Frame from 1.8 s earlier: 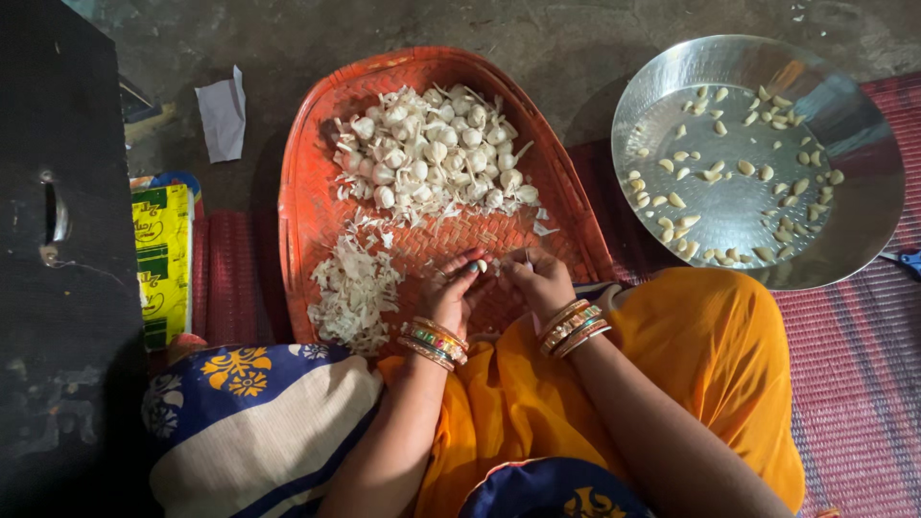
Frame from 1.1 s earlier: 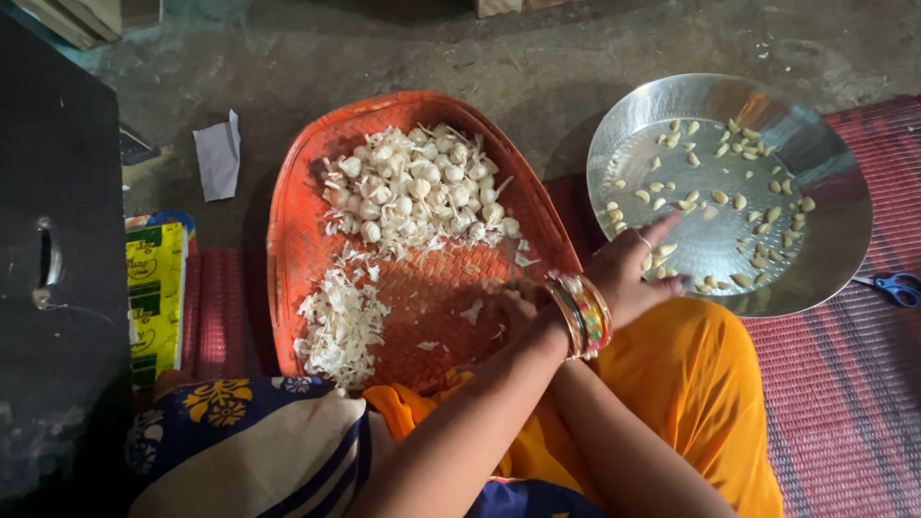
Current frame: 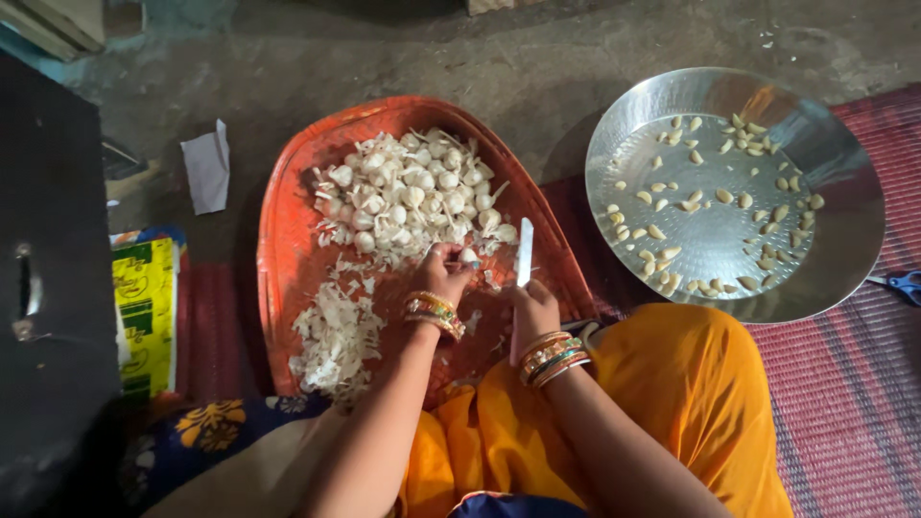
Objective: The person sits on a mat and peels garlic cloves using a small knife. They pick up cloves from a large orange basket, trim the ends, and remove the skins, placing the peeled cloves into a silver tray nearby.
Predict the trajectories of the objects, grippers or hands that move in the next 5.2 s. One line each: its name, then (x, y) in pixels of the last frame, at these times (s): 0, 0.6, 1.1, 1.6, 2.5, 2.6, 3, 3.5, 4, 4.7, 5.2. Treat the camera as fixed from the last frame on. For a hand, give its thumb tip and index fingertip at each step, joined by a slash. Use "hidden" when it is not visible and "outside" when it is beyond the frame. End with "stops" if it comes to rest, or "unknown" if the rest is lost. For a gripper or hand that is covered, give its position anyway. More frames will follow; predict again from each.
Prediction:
small knife with pink handle: (522, 273) (542, 264) (537, 265) (497, 283) (482, 292) (475, 293) (467, 306) (472, 307) (470, 299) (470, 294) (477, 293)
small white garlic bulb: (468, 256) (438, 263) (412, 270) stops
white garlic bulb: (505, 233) (505, 233) (491, 263) (476, 297) (464, 312) stops
left hand: (470, 267)/(460, 252) (467, 253)/(455, 252) (499, 253)/(496, 247) (466, 304)/(469, 287) (470, 325)/(463, 307) (467, 323)/(455, 304) (467, 331)/(457, 324) (463, 325)/(468, 316) (464, 322)/(473, 312) (457, 315)/(469, 307) (471, 327)/(473, 326)
right hand: (509, 290)/(506, 292) (522, 285)/(523, 288) (518, 283)/(521, 283) (486, 309)/(481, 294) (470, 315)/(466, 307) (475, 318)/(470, 300) (472, 339)/(470, 322) (471, 329)/(473, 317) (469, 323)/(474, 311) (473, 320)/(470, 315) (478, 316)/(473, 315)

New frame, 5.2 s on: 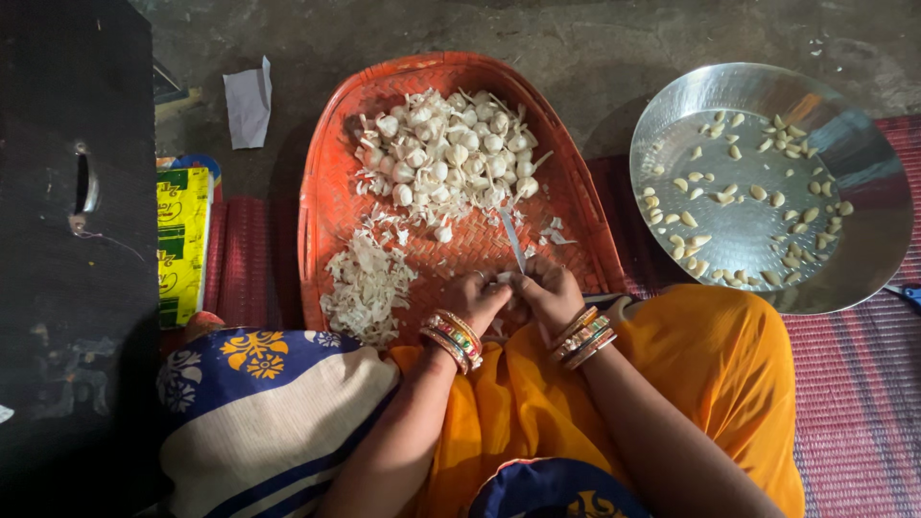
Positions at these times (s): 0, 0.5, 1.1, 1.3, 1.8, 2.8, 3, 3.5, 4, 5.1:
small knife with pink handle: (518, 255) (504, 268) (527, 252) (526, 254) (532, 259) (545, 270) (536, 270) (537, 268) (552, 275) (549, 275)
papery garlic skin: hidden hidden hidden hidden hidden hidden (499, 258) (492, 254) (354, 238) (360, 245)
left hand: (505, 289)/(504, 290) (500, 278)/(498, 278) (493, 279)/(501, 272) (493, 274)/(501, 269) (495, 277)/(497, 275) (493, 283)/(491, 283) (493, 272)/(500, 269) (487, 265)/(484, 269) (354, 252)/(356, 257) (350, 261)/(339, 248)
right hand: (517, 277)/(511, 276) (502, 297)/(502, 275) (526, 268)/(519, 272) (519, 272)/(514, 273) (513, 285)/(504, 267) (534, 264)/(527, 259) (511, 274)/(513, 271) (515, 271)/(508, 274) (540, 260)/(531, 263) (534, 262)/(527, 267)

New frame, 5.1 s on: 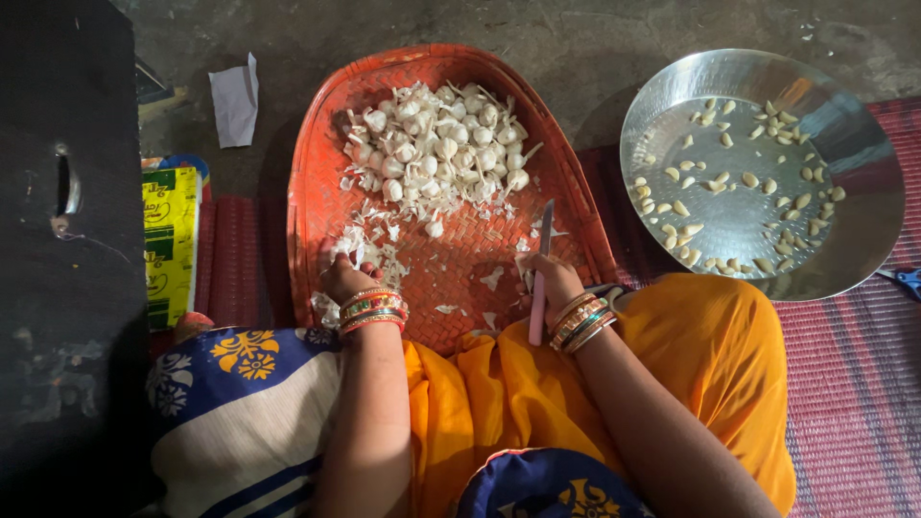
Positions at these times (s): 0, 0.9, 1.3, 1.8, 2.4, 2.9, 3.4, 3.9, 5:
small knife with pink handle: (541, 269) (539, 262) (538, 262) (542, 261) (542, 265) (504, 269) (502, 270) (539, 295) hidden
bunch of garlic skin scraps: hidden hidden hidden (481, 257) (465, 264) (448, 248) (464, 251) (353, 225) hidden
left hand: (339, 258)/(328, 245) (495, 283)/(494, 253) (491, 275)/(490, 249) (477, 262)/(481, 244) (459, 262)/(464, 243) (445, 250)/(457, 252) (462, 258)/(472, 253) (337, 229)/(357, 231) (500, 274)/(506, 256)
right hand: (526, 256)/(519, 261) (521, 258)/(515, 250) (514, 259)/(510, 250) (519, 257)/(516, 253) (527, 257)/(521, 255) (480, 286)/(483, 289) (480, 285)/(482, 293) (525, 261)/(526, 276) (508, 258)/(506, 232)

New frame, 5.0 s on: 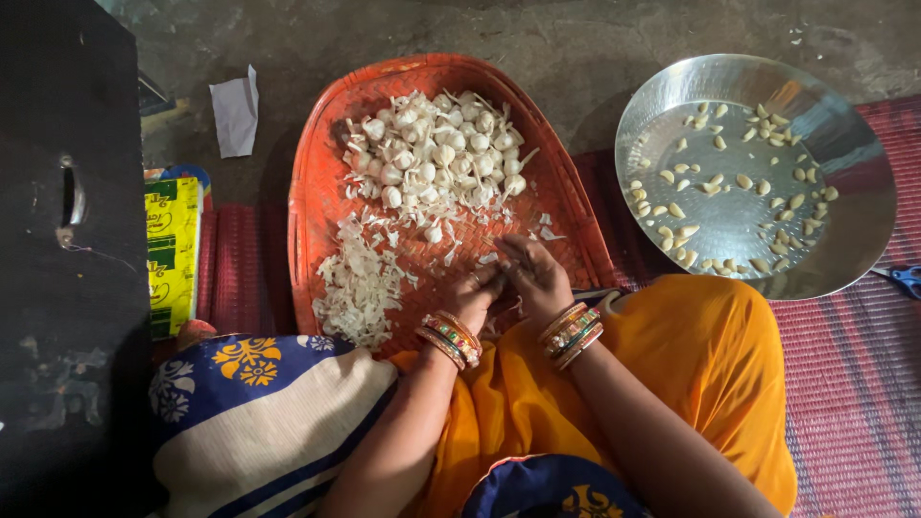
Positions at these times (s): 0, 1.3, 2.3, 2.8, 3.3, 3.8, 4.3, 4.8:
small knife with pink handle: hidden (508, 252) (510, 257) (505, 264) (536, 248) (514, 257) stops
plump garlic clove: (489, 263) (499, 267) (498, 266) (485, 258) (472, 252) (491, 261) stops
left hand: (501, 280)/(506, 263) (498, 279)/(507, 262) (494, 276)/(500, 264) (477, 262)/(482, 254) (467, 261)/(468, 252) (486, 266)/(484, 259) stops
right hand: (507, 264)/(505, 239) (511, 264)/(514, 280) (507, 265)/(518, 280) (506, 274)/(515, 275) (516, 262)/(520, 262) (502, 272)/(499, 269) (502, 267)/(499, 274) (509, 267)/(519, 257)

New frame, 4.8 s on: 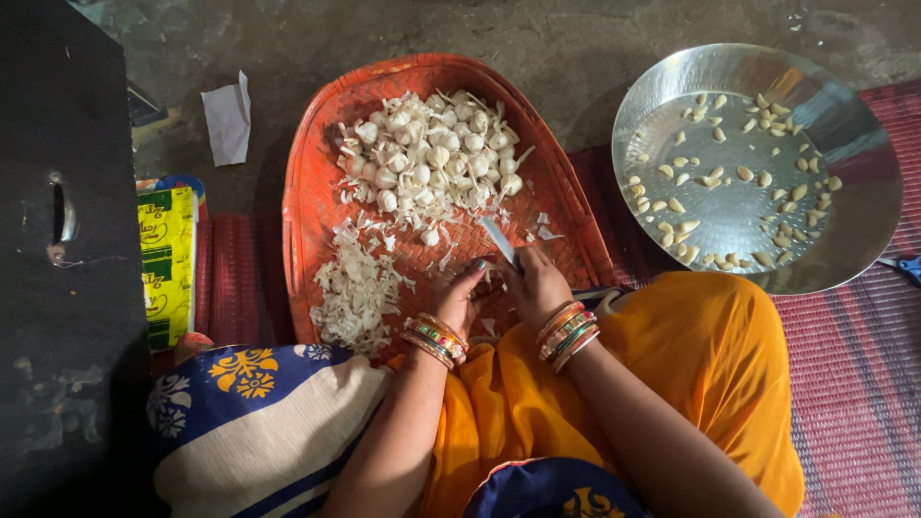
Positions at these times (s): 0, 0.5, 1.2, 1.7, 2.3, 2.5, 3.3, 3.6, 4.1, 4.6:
small knife with pink handle: (509, 255) (510, 253) (522, 249) (495, 254) (499, 266) (502, 266) (501, 261) (504, 255) (509, 256) (534, 244)
plump garlic clove: (488, 269) (492, 267) (478, 262) (487, 264) hidden hidden (469, 259) (478, 264) (488, 269) (488, 267)
left hand: (483, 268)/(487, 263) (487, 277)/(488, 263) (470, 265)/(467, 256) (474, 266)/(481, 261) (475, 277)/(482, 265) (477, 277)/(487, 268) (458, 262)/(465, 251) (469, 263)/(470, 256) (480, 269)/(484, 262) (477, 270)/(480, 258)
right hand: (505, 269)/(515, 259) (505, 264)/(515, 254) (515, 264)/(523, 256) (498, 268)/(494, 266) (503, 275)/(499, 283) (501, 278)/(505, 285) (507, 282)/(507, 281) (496, 281)/(497, 268) (501, 275)/(505, 267) (518, 264)/(524, 257)

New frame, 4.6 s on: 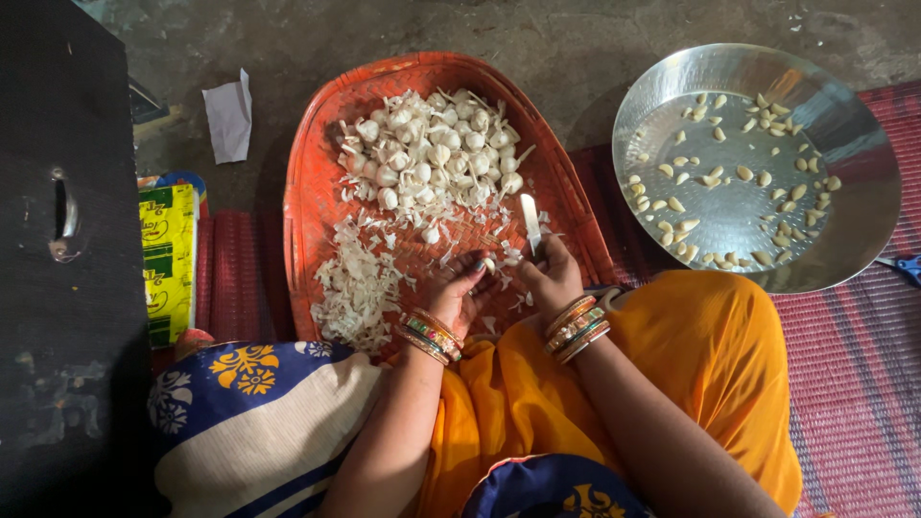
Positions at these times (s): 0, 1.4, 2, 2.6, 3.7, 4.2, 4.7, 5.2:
small knife with pink handle: (535, 242) (514, 252) hidden hidden (499, 254) (498, 258) (501, 253) (512, 248)
plump garlic clove: (489, 265) (498, 266) hidden hidden (747, 217) stops
left hand: (479, 268)/(481, 256) (489, 272)/(490, 263) (455, 257)/(457, 252) (479, 292)/(469, 279) (490, 274)/(494, 262) (489, 279)/(491, 267) (486, 274)/(494, 264) (471, 263)/(478, 248)
right hand: (520, 262)/(526, 255) (506, 273)/(510, 269) (526, 256)/(520, 250) (653, 211)/(676, 193) (499, 268)/(505, 269) (498, 268)/(512, 274) (503, 263)/(510, 276) (514, 258)/(518, 274)

